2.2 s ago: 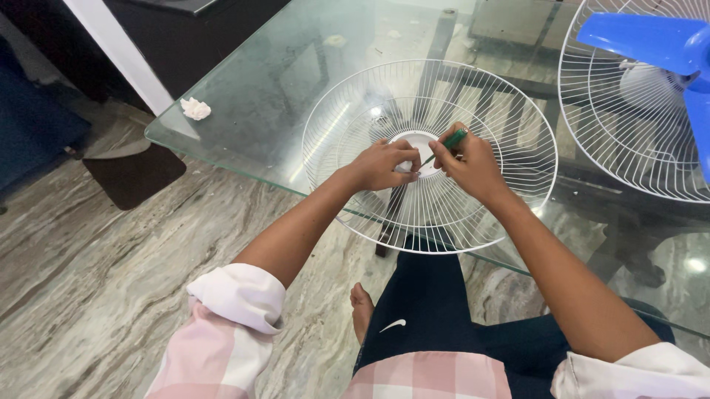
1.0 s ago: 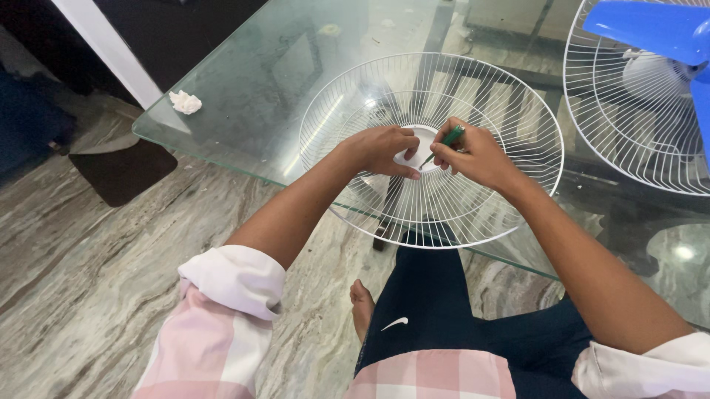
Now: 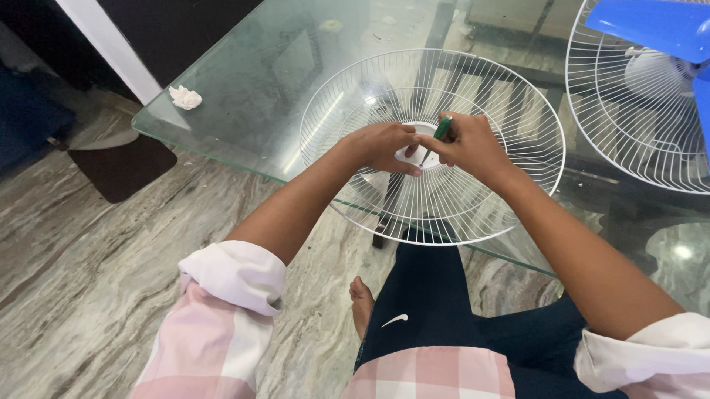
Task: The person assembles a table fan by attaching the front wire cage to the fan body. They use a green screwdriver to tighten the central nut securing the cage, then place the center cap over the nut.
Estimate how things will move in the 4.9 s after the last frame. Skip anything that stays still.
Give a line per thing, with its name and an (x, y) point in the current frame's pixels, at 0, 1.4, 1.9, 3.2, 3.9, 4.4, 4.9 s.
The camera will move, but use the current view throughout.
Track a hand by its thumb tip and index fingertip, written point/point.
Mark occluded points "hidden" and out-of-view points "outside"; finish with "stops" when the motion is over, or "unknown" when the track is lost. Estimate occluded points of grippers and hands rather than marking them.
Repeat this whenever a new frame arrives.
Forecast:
left hand: (418, 178)/(403, 160) (439, 127)/(447, 114) (458, 132)/(447, 120) (431, 126)/(436, 107) (438, 129)/(446, 109) stops
right hand: (421, 141)/(439, 146) (425, 148)/(424, 130) (433, 150)/(435, 143) (426, 148)/(423, 140) (434, 147)/(433, 140) (433, 149)/(433, 140) (429, 151)/(440, 152)

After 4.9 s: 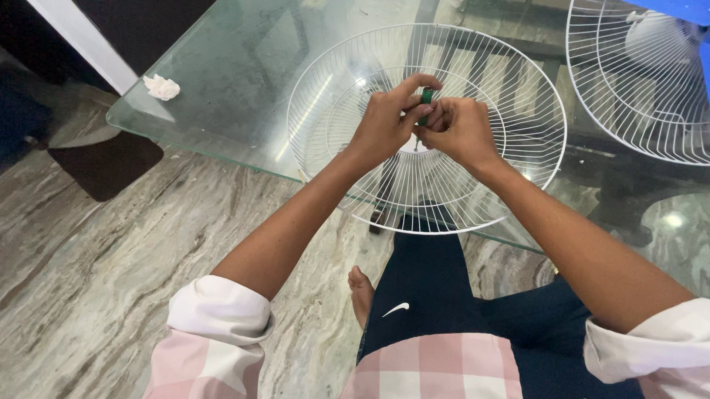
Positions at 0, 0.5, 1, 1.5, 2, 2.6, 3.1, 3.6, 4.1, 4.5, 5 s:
white wire fan cage: (416, 129) (416, 129) (416, 129) (416, 129) (416, 129) (416, 129) (416, 129) (416, 128) (413, 131) (404, 134) (398, 131)
green screwdriver: (423, 116) (427, 114) (429, 109) (419, 115) (416, 114) (426, 110) (425, 110) (466, 88) (590, 141) (580, 171) (611, 171)
left hand: (426, 109)/(432, 89) (428, 108)/(444, 93) (440, 97)/(439, 93) (429, 99)/(430, 98) (430, 101)/(424, 88) (440, 101)/(445, 82) (428, 99)/(444, 89) (418, 129)/(420, 121) (401, 159)/(402, 152) (425, 153)/(395, 147) (428, 162)/(414, 133)
right hand: (417, 130)/(428, 130) (415, 128)/(428, 132) (421, 124)/(426, 133) (417, 126)/(420, 112) (414, 130)/(414, 119) (418, 125)/(426, 119) (417, 122)/(430, 121) (449, 101)/(465, 102) (582, 135)/(593, 127) (560, 176)/(565, 161) (576, 163)/(579, 153)

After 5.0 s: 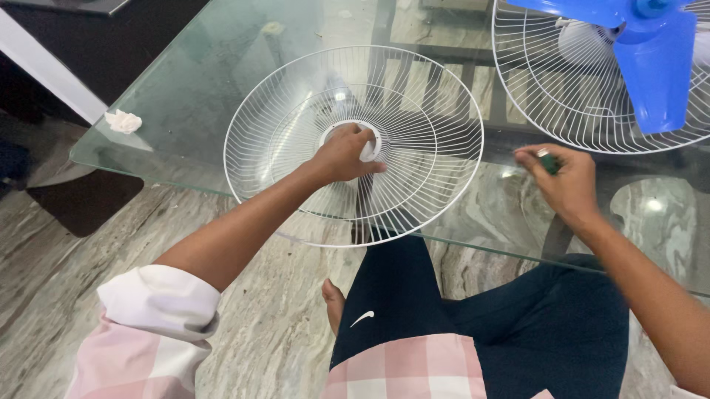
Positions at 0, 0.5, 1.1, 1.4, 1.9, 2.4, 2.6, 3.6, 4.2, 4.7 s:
white wire fan cage: (352, 144) (351, 139) (362, 130) (366, 131) (375, 132) (379, 139) stops
green screwdriver: (549, 164) (601, 161) (429, 132) (400, 134) (394, 148) (386, 156) (385, 156) (383, 149) (386, 152) (376, 167)
left hand: (384, 171)/(371, 144) (365, 172)/(373, 144) (344, 161)/(371, 145) (337, 164)/(371, 144) (291, 88)/(281, 62) (273, 100)/(285, 78) stops
right hand: (518, 160)/(520, 150) (549, 148)/(555, 143) (424, 133)/(407, 121) (392, 145)/(386, 133) (388, 156)/(377, 147) (385, 161)/(368, 155) (385, 162)/(369, 155) (378, 161)/(379, 154) (385, 159)/(377, 150) (382, 155)/(370, 145)

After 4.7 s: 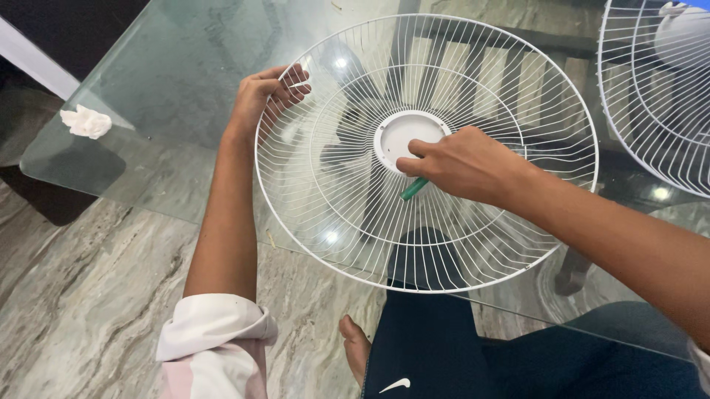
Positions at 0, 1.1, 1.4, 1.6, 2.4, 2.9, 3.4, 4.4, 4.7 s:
white wire fan cage: (413, 144) (418, 135) (421, 129) (418, 128) (418, 131) (416, 119) stops
green screwdriver: (417, 186) (446, 125) (453, 122) (455, 116) (452, 120) (453, 118) (456, 121) (452, 126) (450, 128)
left hand: (281, 95)/(299, 68) (405, 159)/(407, 136) (418, 171)/(417, 150) (414, 170)/(412, 148) (415, 170)/(413, 151) (417, 161)/(413, 141) (421, 154)/(416, 136) (432, 152)/(424, 129) (435, 146)/(435, 127)
right hand: (426, 172)/(410, 158) (434, 122)/(437, 129) (441, 114)/(447, 116) (444, 111)/(450, 113) (439, 114)/(446, 116) (437, 118)/(450, 113) (441, 121)/(452, 116) (427, 135)/(448, 120) (428, 138)/(448, 122)

